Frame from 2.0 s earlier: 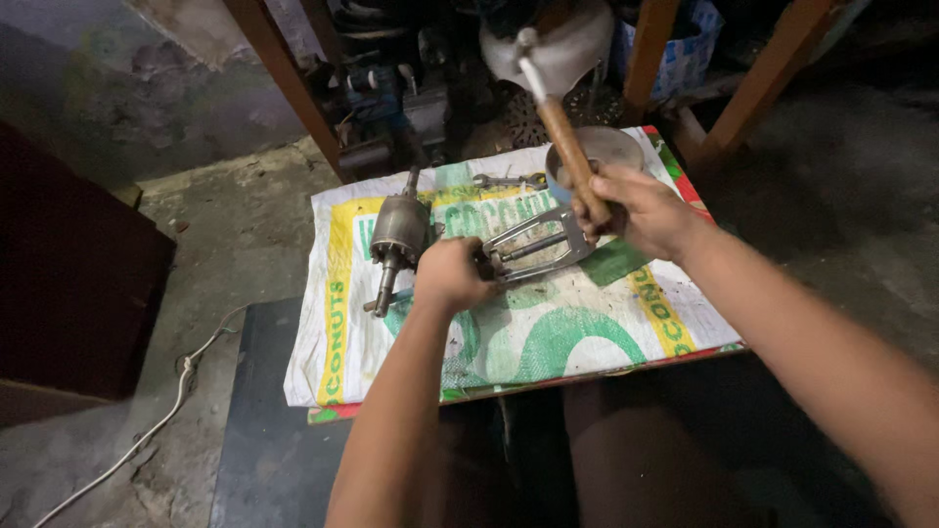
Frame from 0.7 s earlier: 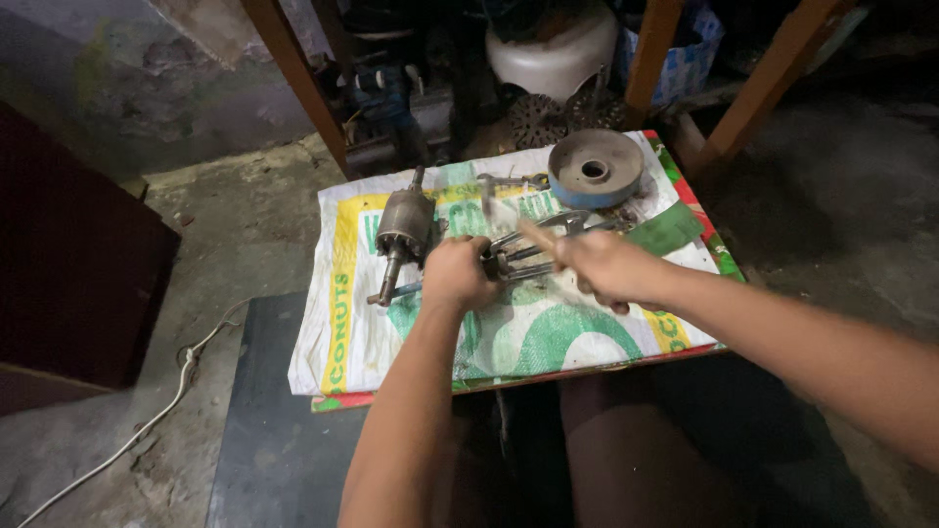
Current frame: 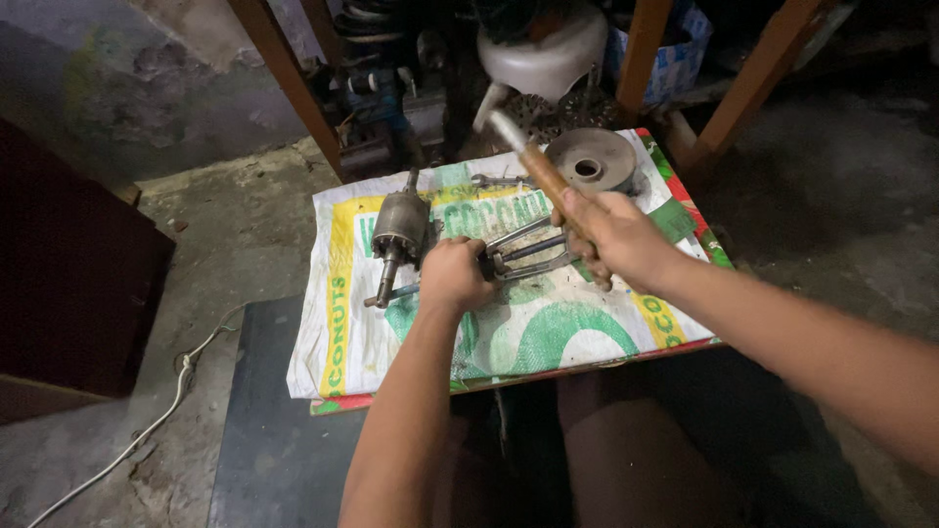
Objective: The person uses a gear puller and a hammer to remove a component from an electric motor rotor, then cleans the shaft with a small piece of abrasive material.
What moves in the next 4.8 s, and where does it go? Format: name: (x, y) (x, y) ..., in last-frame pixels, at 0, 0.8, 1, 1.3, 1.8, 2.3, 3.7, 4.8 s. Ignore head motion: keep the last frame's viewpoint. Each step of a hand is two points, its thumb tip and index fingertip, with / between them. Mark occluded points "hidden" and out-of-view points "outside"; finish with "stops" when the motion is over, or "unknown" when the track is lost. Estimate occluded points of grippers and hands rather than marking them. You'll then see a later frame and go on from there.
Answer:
wooden-handled hammer: (543, 173) (537, 248) (531, 128) (540, 252) (612, 167) (670, 191) (671, 176) (671, 176)
silver two-jaw gear puller: (540, 246) (549, 238) (540, 243) (551, 236) (551, 244) (556, 252) (566, 246) (553, 236)
small ribbed rotor with long blue-marked shaft: (448, 277) (450, 275) (448, 276) (451, 275) (453, 275) (457, 278) (467, 273) (457, 271)
left hand: (497, 280)/(482, 259) (492, 283)/(482, 254) (492, 279)/(480, 257) (496, 279)/(481, 254) (498, 274)/(483, 257) (496, 297)/(487, 258) (557, 270)/(543, 238) (540, 272)/(523, 222)
right hand: (569, 195)/(561, 229) (565, 236)/(561, 276) (586, 153)/(570, 199) (566, 251)/(572, 286) (599, 203)/(615, 198) (618, 218)/(639, 218) (648, 228)/(642, 210) (616, 214)/(609, 208)

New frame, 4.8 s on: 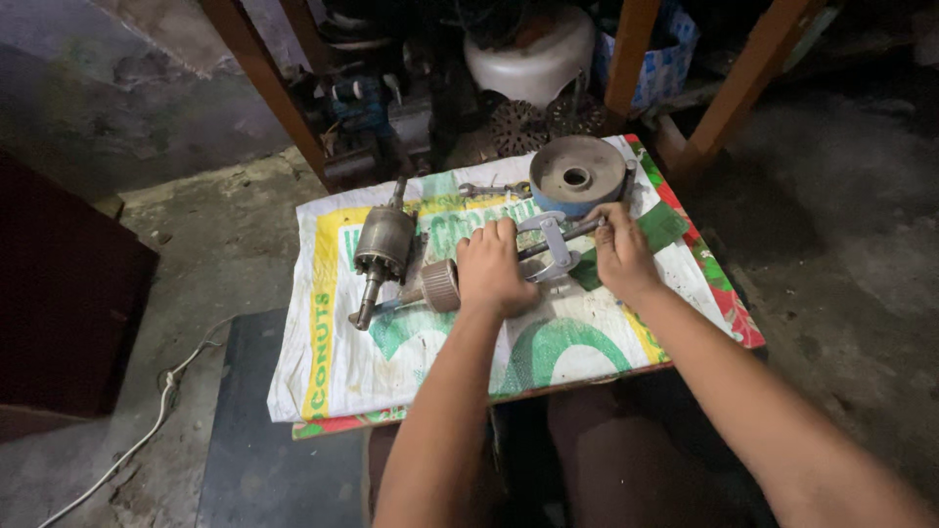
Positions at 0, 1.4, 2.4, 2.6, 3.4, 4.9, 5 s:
small ribbed rotor with long blue-marked shaft: (440, 286) (437, 284) (425, 274) (428, 277) (425, 286) (441, 284) (441, 282)
left hand: (526, 285)/(507, 234) (523, 275)/(504, 232) (522, 286)/(511, 245) (523, 290)/(511, 249) (532, 285)/(502, 237) (455, 258)/(458, 258) (460, 254)/(459, 244)
right hand: (602, 224)/(595, 217) (577, 188)/(580, 212) (599, 239)/(597, 228) (591, 229)/(600, 233) (565, 190)/(555, 226) (617, 253)/(591, 219) (612, 252)/(587, 216)

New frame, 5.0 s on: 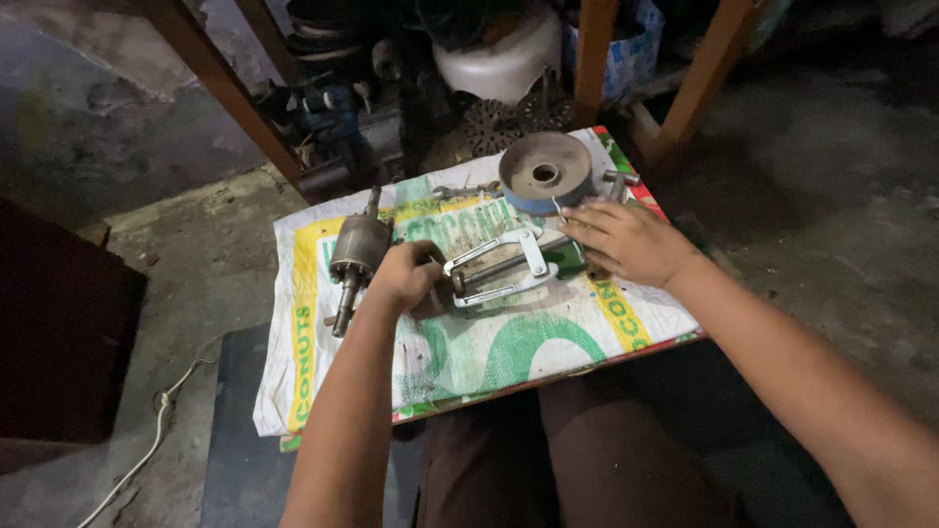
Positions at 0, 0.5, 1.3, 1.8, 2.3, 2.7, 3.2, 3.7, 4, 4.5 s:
silver two-jaw gear puller: (511, 263) (524, 247) (509, 235) (508, 239) (505, 247) (498, 227) (498, 225) (521, 258) (519, 263) (520, 268)
small ribbed rotor with long blue-marked shaft: (424, 295) (415, 287) (408, 291) (433, 296) (431, 299) (443, 297) (412, 307) (425, 320) stops
left hand: (440, 266)/(439, 257) (518, 286)/(517, 236) (514, 261)/(493, 222) (500, 272)/(511, 254) (499, 279)/(518, 254) (501, 255)/(502, 235) (519, 257)/(473, 214) (499, 326)/(460, 271) (472, 322)/(461, 278) (475, 334)/(468, 272)
right hand: (587, 255)/(559, 222) (590, 244)/(559, 220) (527, 182)/(543, 199) (571, 229)/(536, 219) (555, 229)/(548, 221) (518, 185)/(513, 181) (549, 203)/(543, 184) (537, 211)/(565, 230) (544, 200)/(554, 215) (539, 205)/(559, 231)

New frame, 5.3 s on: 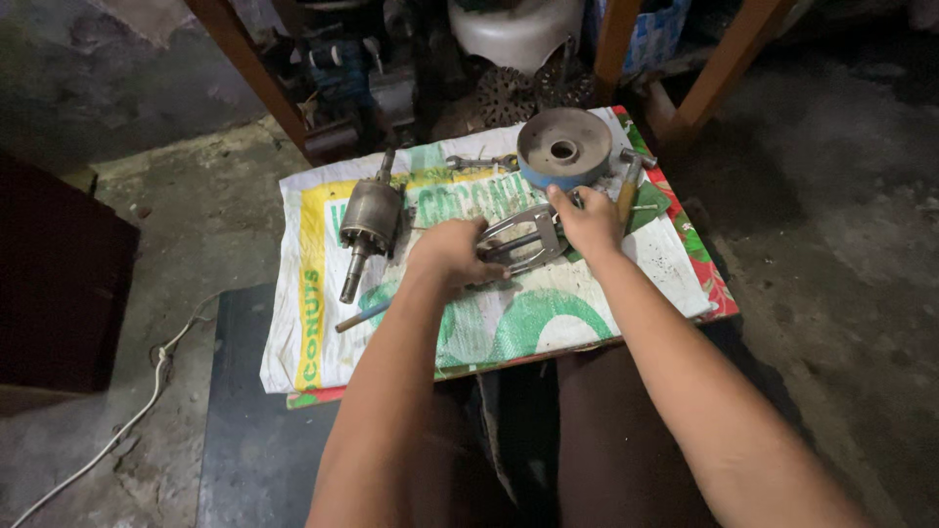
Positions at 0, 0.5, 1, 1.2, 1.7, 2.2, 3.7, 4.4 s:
left hand: (502, 282)/(483, 235) (545, 295)/(504, 211) (552, 263)/(509, 243) (553, 254)/(507, 245) (537, 209)/(510, 235) (536, 214)/(501, 229) (498, 288)/(492, 239) (495, 284)/(505, 249)
right hand: (550, 190)/(562, 209) (556, 205)/(564, 215) (561, 203)/(574, 221) (563, 203)/(571, 219) (556, 191)/(562, 201) (583, 177)/(591, 215) (566, 199)/(581, 194) (577, 163)/(573, 203)

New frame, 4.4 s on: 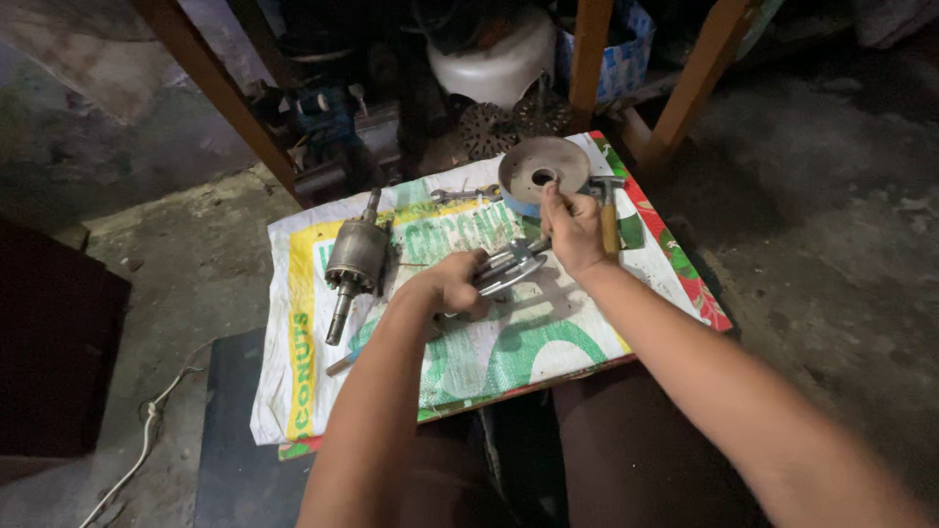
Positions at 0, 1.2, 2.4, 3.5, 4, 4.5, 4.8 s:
silver two-jaw gear puller: (514, 264) (498, 272) (507, 251) (492, 196) (513, 245) (516, 248) (515, 253)
small ribbed rotor with long blue-marked shaft: (428, 312) (417, 320) (412, 303) (439, 254) (425, 296) (426, 294) (433, 300)
left hand: (480, 312)/(489, 276) (457, 338)/(445, 299) (455, 297)/(442, 261) (485, 284)/(453, 225) (482, 312)/(458, 272) (476, 309)/(457, 280) (463, 292)/(451, 280)
right hand: (551, 187)/(551, 226) (544, 259)/(525, 227) (546, 229)/(548, 213) (517, 170)/(517, 154) (548, 218)/(550, 202) (553, 225)/(554, 223) (550, 226)/(549, 226)

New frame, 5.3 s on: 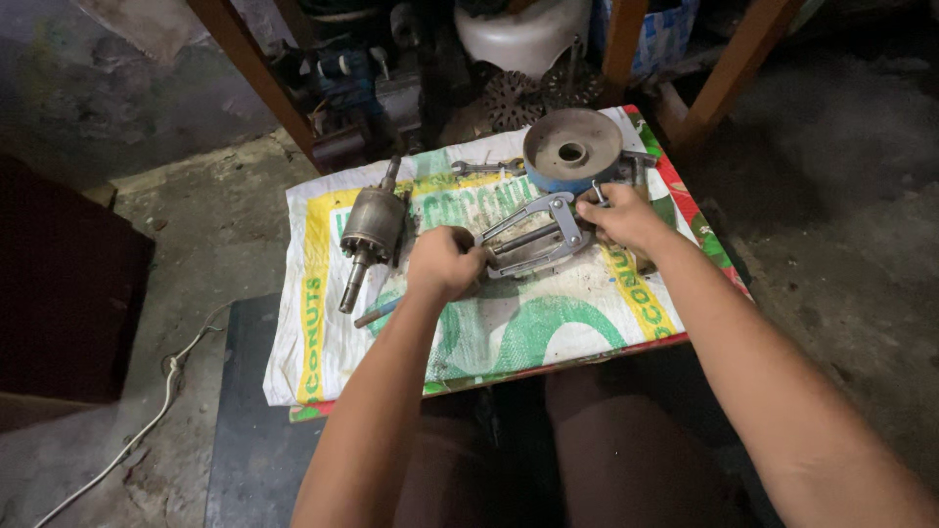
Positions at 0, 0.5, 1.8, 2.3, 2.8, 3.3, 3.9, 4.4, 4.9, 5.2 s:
left hand: (483, 254)/(470, 251) (484, 246)/(474, 252) (481, 245)/(474, 252) (480, 243)/(467, 250) (479, 244)/(473, 247) (490, 307)/(477, 249) (488, 293)/(471, 267) (527, 290)/(499, 230) (494, 275)/(484, 242) (504, 287)/(486, 251)
right hand: (579, 208)/(580, 209) (579, 211)/(582, 211) (503, 301)/(488, 225) (499, 285)/(474, 230) (498, 279)/(480, 221) (516, 295)/(483, 225) (513, 267)/(486, 213) (604, 216)/(611, 192) (617, 230)/(595, 181) (627, 250)/(596, 209)

